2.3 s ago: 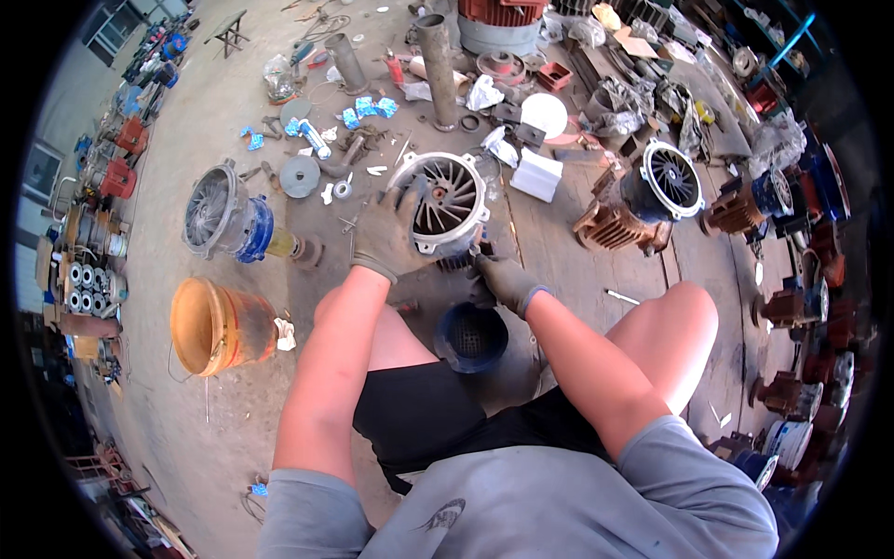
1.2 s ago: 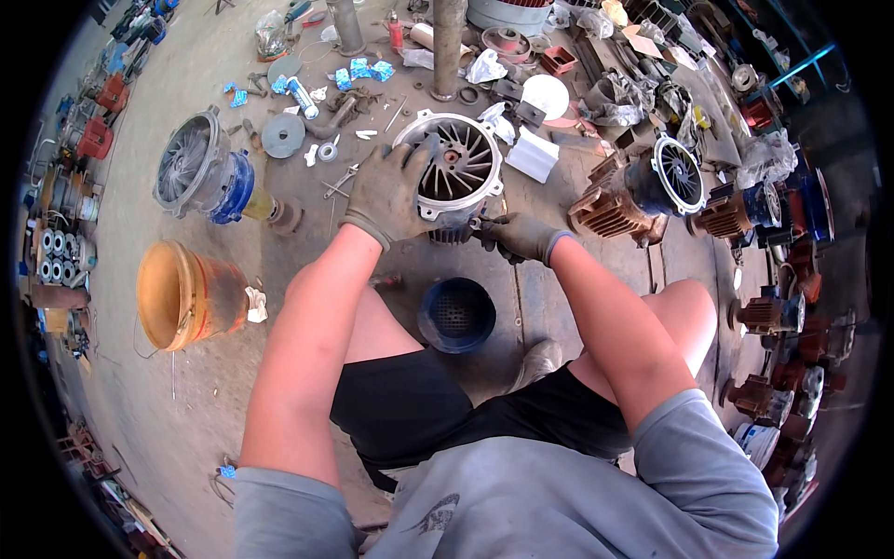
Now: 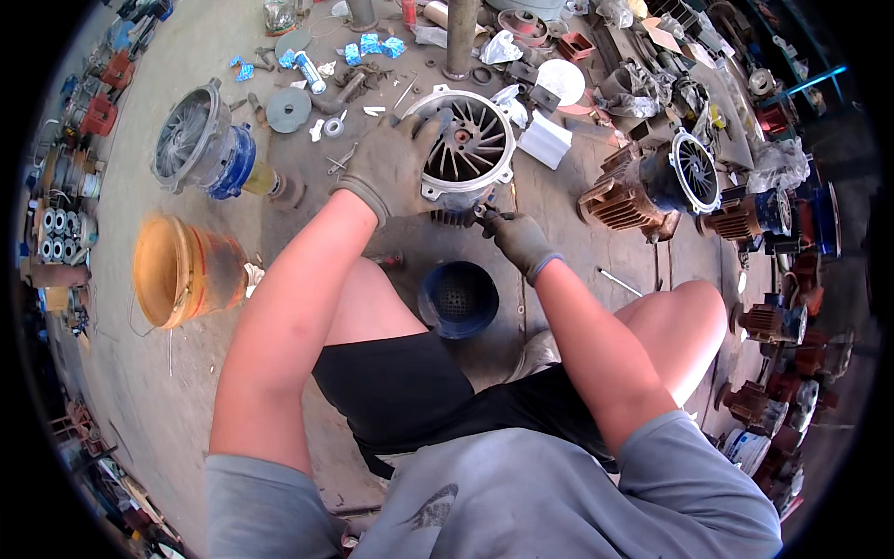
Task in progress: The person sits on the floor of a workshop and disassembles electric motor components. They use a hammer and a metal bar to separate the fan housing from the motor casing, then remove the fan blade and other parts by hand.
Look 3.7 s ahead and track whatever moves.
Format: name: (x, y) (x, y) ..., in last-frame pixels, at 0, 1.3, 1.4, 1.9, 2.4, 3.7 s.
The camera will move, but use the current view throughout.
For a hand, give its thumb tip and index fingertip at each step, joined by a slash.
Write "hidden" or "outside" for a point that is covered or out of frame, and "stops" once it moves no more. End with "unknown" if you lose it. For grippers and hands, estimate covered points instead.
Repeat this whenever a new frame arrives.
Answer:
electric motor with silver impeller housing: (458, 154) (461, 154) (470, 151) (475, 164) (466, 164) (471, 159)
small steel wrench: (486, 212) (511, 210) (556, 190) (514, 221) (510, 192) (505, 209)
left hand: (436, 202)/(420, 117) (432, 199)/(419, 116) (459, 199)/(426, 120) (438, 207)/(447, 90) (424, 201)/(453, 112) (444, 200)/(439, 115)
right hand: (484, 214)/(486, 237) (511, 208)/(516, 224) (555, 211)/(558, 216) (523, 241)/(523, 243) (516, 202)/(520, 225) (506, 209)/(511, 217)

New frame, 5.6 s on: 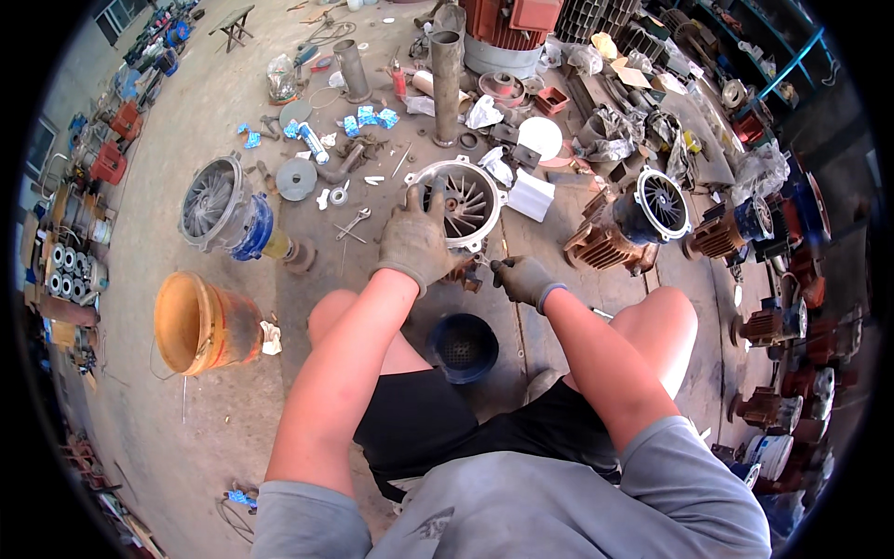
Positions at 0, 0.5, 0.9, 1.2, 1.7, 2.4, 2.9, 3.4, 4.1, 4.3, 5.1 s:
blue fan cover with grille: (462, 348) (462, 348) (462, 348) (462, 348) (462, 348) (462, 348) (456, 351) (422, 379) (423, 356) (457, 346) (422, 386)
small steel wrench: (486, 261) (489, 265) (493, 274) (477, 269) (474, 268) (505, 284) hidden hidden hidden hidden (491, 299)
left hand: (463, 255)/(430, 183) (474, 251)/(424, 184) (468, 249)/(425, 184) (464, 252)/(423, 183) (473, 252)/(418, 190) (465, 253)/(425, 184) (468, 252)/(430, 186) (453, 254)/(403, 184) (397, 314)/(381, 298) (404, 288)/(417, 292) (334, 306)/(345, 351)
right hand: (492, 263)/(498, 285) (494, 274)/(491, 278) (484, 272)/(475, 284) (472, 271)/(468, 292) (471, 270)/(467, 286) (491, 297)/(500, 303) (491, 354)/(494, 353) (449, 377)/(447, 377) (444, 383)/(457, 388) (477, 375)/(491, 388) (472, 308)/(461, 327)

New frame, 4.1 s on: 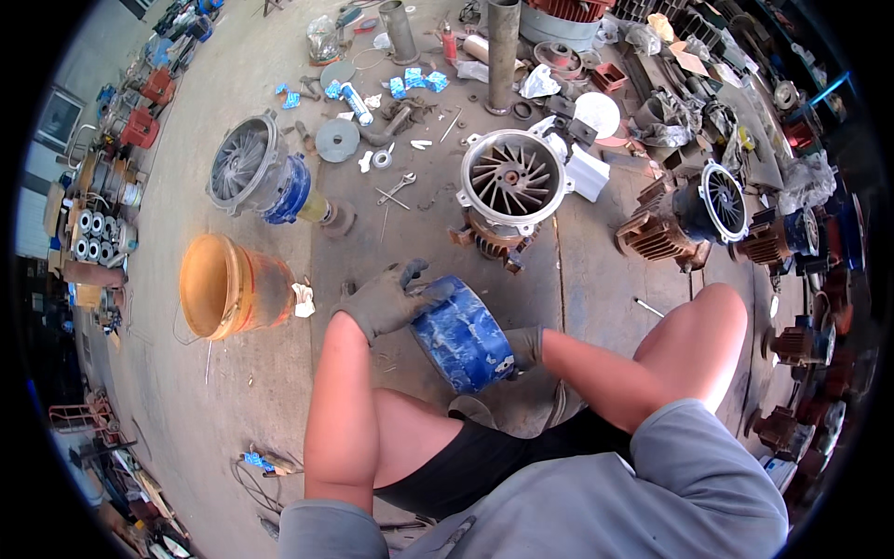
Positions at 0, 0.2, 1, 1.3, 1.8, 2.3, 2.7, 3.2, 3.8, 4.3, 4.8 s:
blue fan cover with grille: (462, 335) (502, 330) (462, 374) (464, 368) (387, 421) (347, 414) (341, 382) (352, 389) stops
small steel wrench: hidden hidden (546, 285) (539, 321) (438, 487) (447, 383) (515, 356) stops
hammer with red and black handle: (389, 298) (389, 298) (389, 298) (389, 298) (389, 298) (389, 298) (371, 306) (372, 298) (381, 367) stops
left hand: (440, 291)/(423, 272) (451, 265)/(464, 269) (373, 282)/(382, 332) (381, 279)/(396, 305) (341, 417)/(340, 391) (334, 420)/(299, 412) (353, 387)/(317, 382) (338, 384)/(323, 370) stops
right hand: (481, 365)/(493, 371) (518, 362)/(531, 377) (529, 297)/(511, 314) (524, 358)/(501, 353) (451, 474)/(434, 462) (460, 395)/(462, 385) (411, 335)/(397, 308) (389, 307)/(393, 296) (396, 360)/(394, 355) (400, 359)/(395, 352) (403, 358)/(401, 354)

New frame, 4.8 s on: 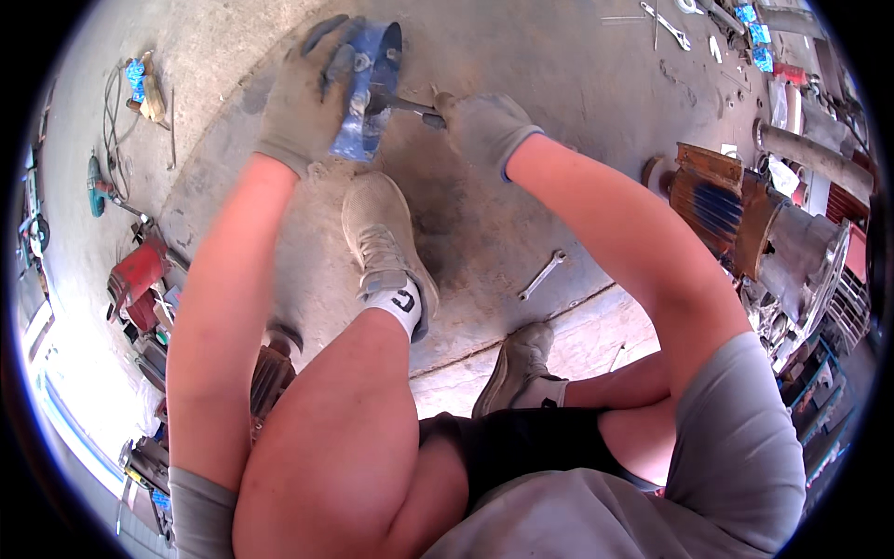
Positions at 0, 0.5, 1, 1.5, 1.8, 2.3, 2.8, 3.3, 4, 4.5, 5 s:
blue fan cover with grille: (365, 92) (357, 93) (369, 95) (368, 100) (362, 105) (358, 103) (359, 95) (362, 95) (355, 115) (410, 62) (415, 69)
hammer with red and black handle: (412, 106) (401, 97) (391, 100) (388, 106) (382, 107) (389, 105) (418, 104) (422, 109) (547, 105) stops
left hand: (351, 53)/(360, 19) (323, 58)/(333, 24) (372, 45)/(376, 13) (365, 47)/(372, 15) (360, 49)/(368, 20) (350, 50)/(360, 17) (371, 17)/(369, 6) (362, 31)/(364, 11) (332, 108)/(317, 60) (167, 153)/(272, 12) (152, 169)/(264, 15)
right hand: (459, 126)/(455, 117) (441, 120)/(442, 116) (425, 113)/(422, 109) (425, 128)/(427, 120) (425, 125)/(426, 119) (430, 126)/(428, 125) (452, 124)/(454, 118) (462, 130)/(465, 125) (466, 143)/(496, 108) (692, 99)/outside (688, 115)/(611, 7)

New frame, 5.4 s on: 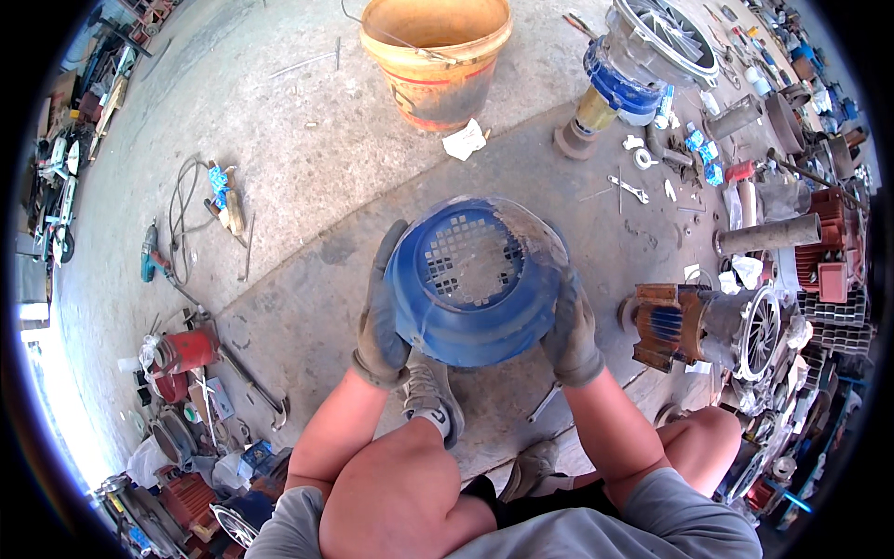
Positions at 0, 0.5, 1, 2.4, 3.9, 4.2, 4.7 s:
blue fan cover with grille: (476, 282) (441, 270) (449, 292) (608, 209) (685, 134) stops
left hand: (387, 286)/(401, 230) (411, 271)/(392, 244) (394, 266)/(400, 263) (449, 281)/(452, 279) (426, 276)/(430, 275) (479, 267)/(484, 266) (641, 487)/(695, 409)
right hand: (540, 297)/(552, 248) (476, 273)/(460, 264) (498, 271)/(470, 265) (626, 219)/(608, 226) (649, 159)/(655, 162) (547, 247)/(550, 235) (603, 528)/(613, 481)

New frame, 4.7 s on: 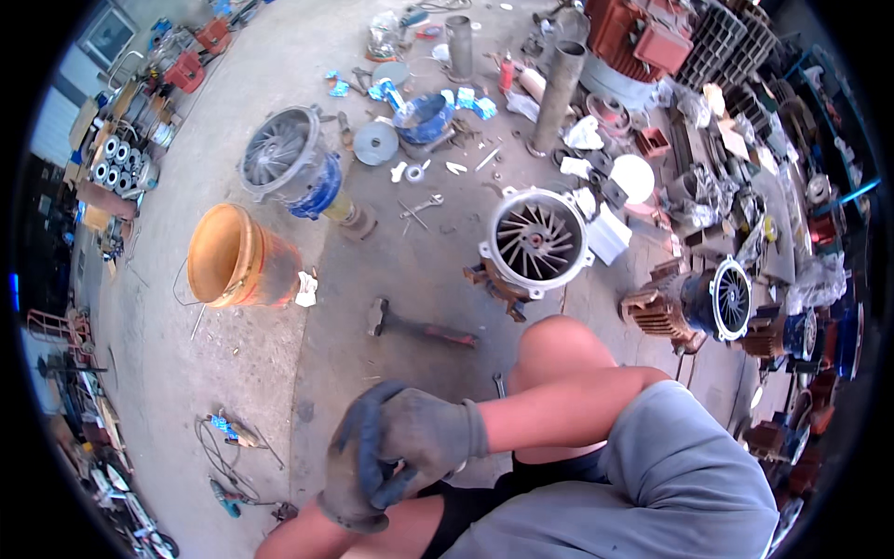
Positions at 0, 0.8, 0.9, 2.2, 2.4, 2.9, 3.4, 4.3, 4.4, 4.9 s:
electric motor with silver impeller housing: (528, 249) (528, 249) (528, 249) (514, 251) (461, 282) (436, 302) (417, 335) (422, 338) stops
rusty flanged metal stand: (479, 291) (479, 291) (479, 291) (479, 291) (479, 291) (479, 291) (479, 291) (490, 246) (499, 222) (497, 213)
left hand: (404, 469)/(385, 413) (449, 367)/(449, 370) (449, 367)/(445, 372) (464, 247)/(462, 224) (415, 263)/(434, 252) (385, 343)/(375, 320) (324, 372)/(329, 374) (360, 354)/(347, 351) (363, 352)/(349, 349) (364, 362)/(355, 365)
right hand: (389, 501)/(383, 471) (439, 336)/(441, 317) (458, 316)/(460, 297) (531, 203)/(519, 197) (486, 263)/(478, 232) (376, 372)/(371, 355) (371, 385)/(368, 381) (502, 244)/(505, 230) (508, 219)/(512, 206) (497, 301)/(489, 301)

